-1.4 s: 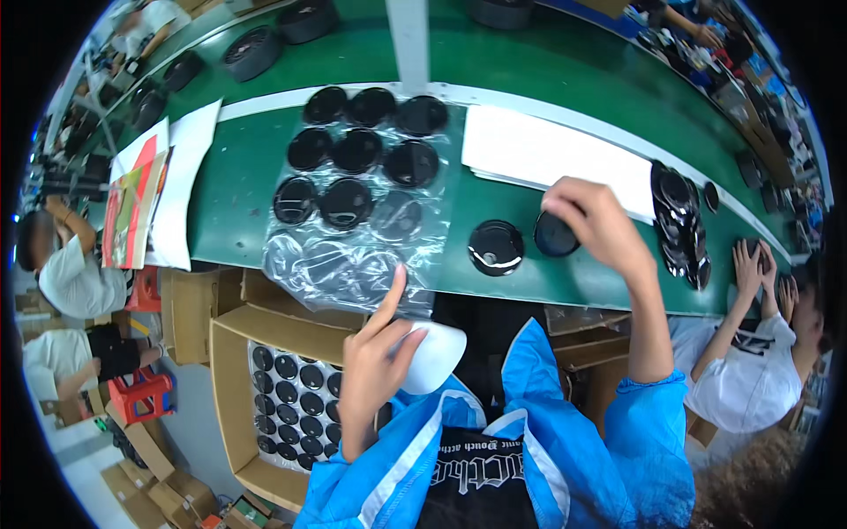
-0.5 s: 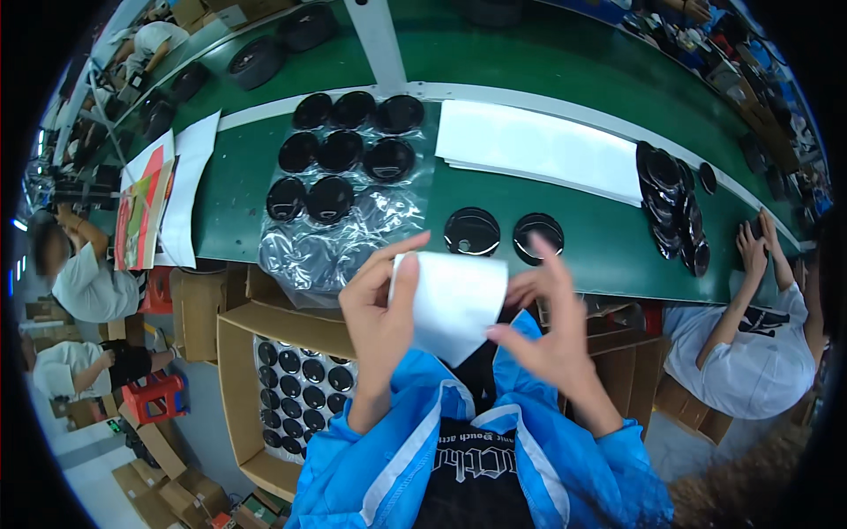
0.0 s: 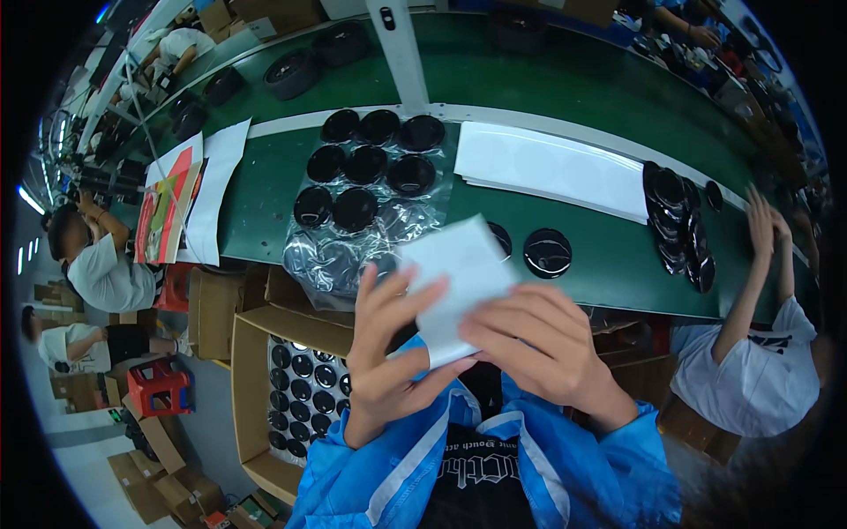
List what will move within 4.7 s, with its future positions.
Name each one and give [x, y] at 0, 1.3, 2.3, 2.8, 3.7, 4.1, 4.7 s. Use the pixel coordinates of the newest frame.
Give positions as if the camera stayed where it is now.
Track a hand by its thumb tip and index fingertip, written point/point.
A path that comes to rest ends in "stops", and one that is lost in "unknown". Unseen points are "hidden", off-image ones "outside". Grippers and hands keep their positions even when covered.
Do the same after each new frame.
white sticker backing strip: [457, 287] [496, 348] [475, 350] [448, 318] [433, 351] [444, 340] [455, 342]
left hand: [459, 344]/[458, 326] [498, 332]/[486, 329] [463, 318]/[464, 326] [425, 326]/[432, 311] [430, 334]/[433, 327] [444, 321]/[449, 314] [462, 325]/[465, 322]
right hand: [490, 342]/[481, 309] [568, 251]/[568, 249] [497, 277]/[493, 222] [472, 319]/[490, 255] [442, 335]/[435, 319] [455, 322]/[455, 306] [477, 330]/[483, 317]

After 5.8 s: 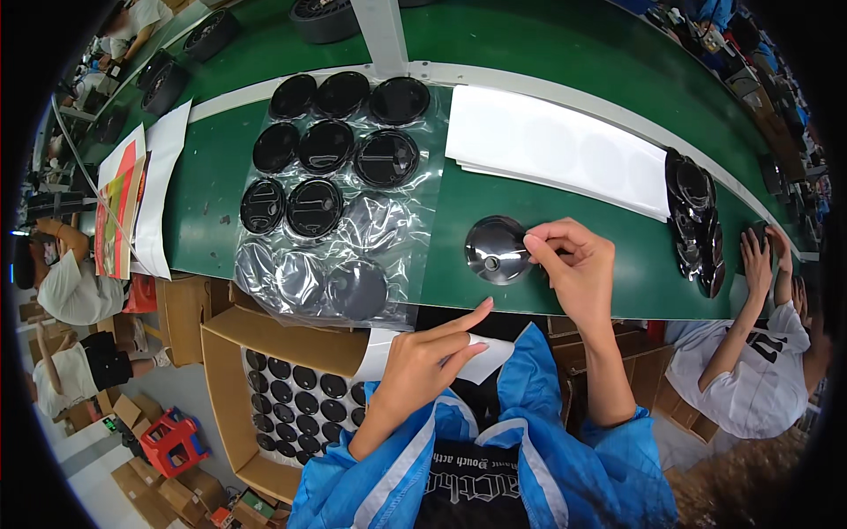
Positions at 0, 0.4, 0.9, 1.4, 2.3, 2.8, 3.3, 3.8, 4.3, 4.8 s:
glossy black round cap: hidden hidden [552, 258] [638, 268] hidden hidden hidden hidden hidden hidden
glossy black round cap: [314, 209] [314, 209] [314, 209] [314, 209] [316, 206] [506, 243] [490, 251] stops
glossy black round cap: [262, 206] [262, 206] [262, 206] [262, 206] [262, 206] [262, 206] [262, 206] [247, 168] [565, 256] [562, 259]
white sticker backing strip: [437, 357] [440, 357] [419, 357] [314, 313] hidden hidden hidden hidden hidden hidden
left hand: [480, 348]/[447, 352] [480, 347]/[458, 349] [421, 340]/[421, 346] [258, 272]/[257, 258] [368, 282]/[351, 255] [372, 285]/[345, 258] [370, 281]/[333, 251] [372, 276]/[334, 248] [377, 243]/[354, 210] [551, 285]/[562, 235]
right hand: [527, 238]/[529, 235] [525, 241]/[528, 233] [532, 274]/[540, 224] [628, 268]/[634, 235] [320, 213]/[308, 193] [522, 250]/[540, 239] [456, 268]/[456, 197] [261, 166]/[263, 157] [586, 258]/[587, 262] [541, 176]/[542, 159]

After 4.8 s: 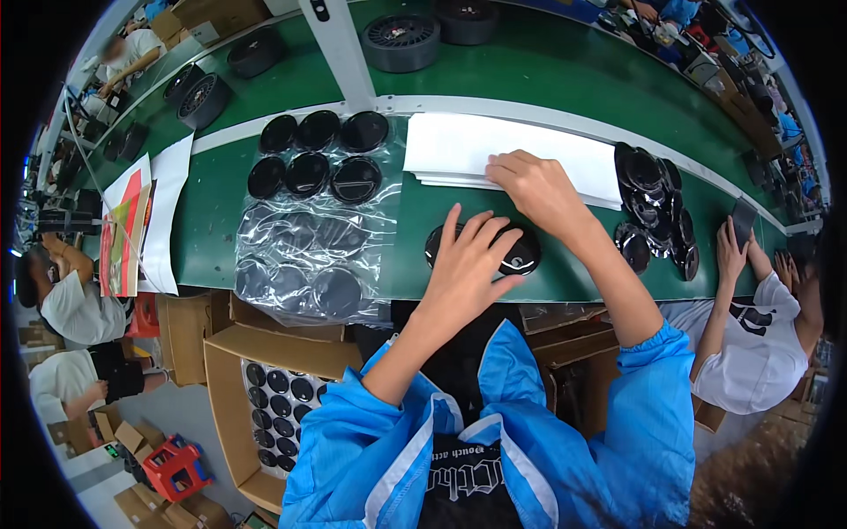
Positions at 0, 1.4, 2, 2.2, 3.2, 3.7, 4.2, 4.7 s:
white sticker backing strip: [513, 152] [429, 376] [437, 370] [442, 368] [464, 334] [441, 346] stops
clear round protective film: hidden hidden hidden hidden [499, 326] [519, 255] stops
left hand: [516, 278]/[519, 232] [442, 303]/[453, 303] [451, 282]/[459, 289] [466, 285]/[474, 290] [466, 289]/[467, 291] [483, 327]/[479, 320] stops
right hand: [498, 183]/[497, 169] [483, 301]/[457, 276] [479, 293]/[470, 285] [481, 297]/[478, 287] [521, 344]/[517, 340] [539, 238]/[542, 239] [526, 235]/[531, 235] [530, 238]/[531, 229]

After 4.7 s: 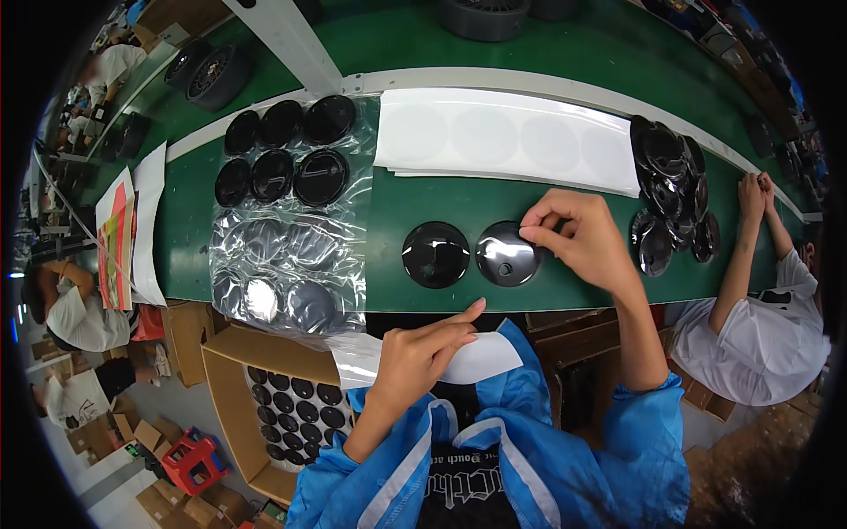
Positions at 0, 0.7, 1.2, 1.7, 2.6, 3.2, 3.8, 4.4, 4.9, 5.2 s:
glossy black round cap: [508, 254] [508, 254] [508, 254] [508, 254] hidden hidden [505, 252] [624, 249] hidden hidden
glossy black round cap: [320, 177] [320, 177] [320, 177] [320, 177] [320, 177] [320, 177] [320, 177] [320, 177] [335, 168] [335, 80]
white sticker backing strip: [430, 358] [428, 353] [362, 328] [403, 378] [425, 348] [427, 347] [457, 380] [395, 385] [370, 356] [375, 363]
left hand: [473, 338]/[468, 329] [434, 364]/[428, 347] [373, 386]/[365, 375] [403, 349]/[406, 339] [446, 347]/[438, 343] [445, 346]/[441, 345] [444, 367]/[447, 360] [372, 357]/[388, 351] [370, 301]/[367, 300] [373, 301]/[365, 312]
right hand: [527, 234]/[529, 224] [467, 360]/[441, 331] [400, 366]/[369, 346] [421, 346]/[409, 334] [471, 239]/[467, 229] [467, 238]/[462, 225] [500, 268]/[496, 210] [612, 261]/[619, 217] [343, 189]/[327, 157] [354, 63]/[367, 71]

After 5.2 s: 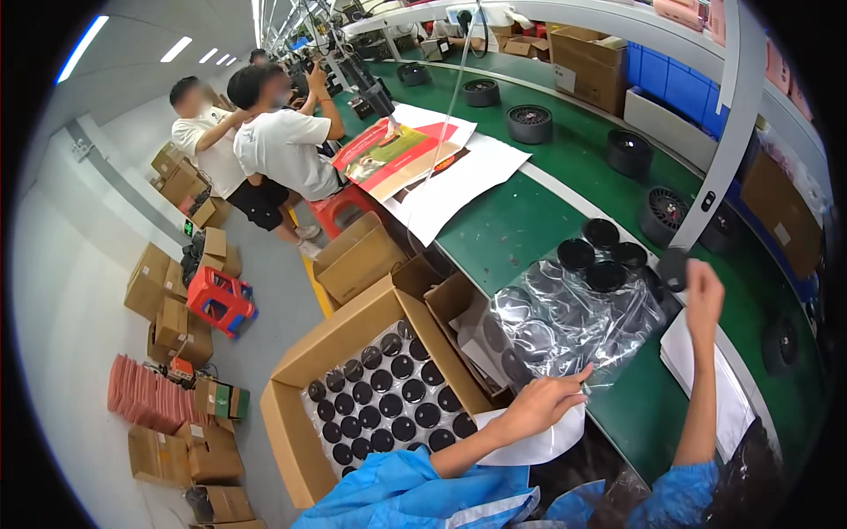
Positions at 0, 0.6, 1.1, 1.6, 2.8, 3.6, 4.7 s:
glossy black round cap: [674, 270] [643, 411] stops
glossy black round cap: [605, 276] [605, 276] [605, 276] [613, 249] [669, 434] stops
white sticker backing strip: [536, 436] [542, 465] [525, 424] [524, 434] [576, 440] [590, 465] [584, 478]
left hand: [582, 403]/[565, 404] [550, 444]/[549, 443] [542, 403]/[530, 400] [554, 405]/[543, 401] [585, 399]/[590, 404] [591, 476]/[598, 465] [593, 472]/[588, 464]
right hand: [690, 274]/[686, 281] [624, 429]/[660, 398] [603, 326]/[625, 284] [610, 251]/[614, 243] [646, 455]/[686, 429] [597, 485]/[613, 468] [677, 440]/[676, 438]

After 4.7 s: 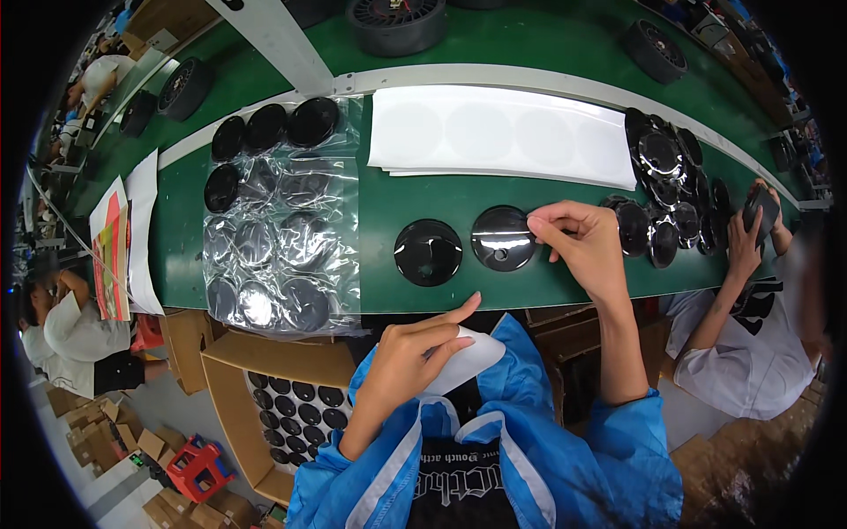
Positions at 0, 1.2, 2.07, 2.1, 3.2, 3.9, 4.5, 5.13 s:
glossy black round cap: [427, 253] [427, 253] [427, 253] [427, 253] [427, 253] [427, 253] [494, 248] hidden
white sticker backing strip: [463, 357] [472, 349] [445, 356] [447, 352] [450, 367] [397, 359] [264, 308] hidden
left hand: [464, 343]/[452, 339] [452, 370]/[452, 347] [425, 338]/[432, 334] [420, 334]/[426, 331] [443, 351]/[434, 349] [352, 338]/[359, 344] [230, 301]/[227, 301] [339, 345]/[344, 316]
right hand: [532, 222]/[530, 219] [505, 361]/[536, 292] [471, 366]/[455, 348] [472, 368]/[457, 352] [460, 234]/[461, 228] [504, 264]/[499, 209] [487, 263]/[497, 202] [546, 201]/[560, 151]

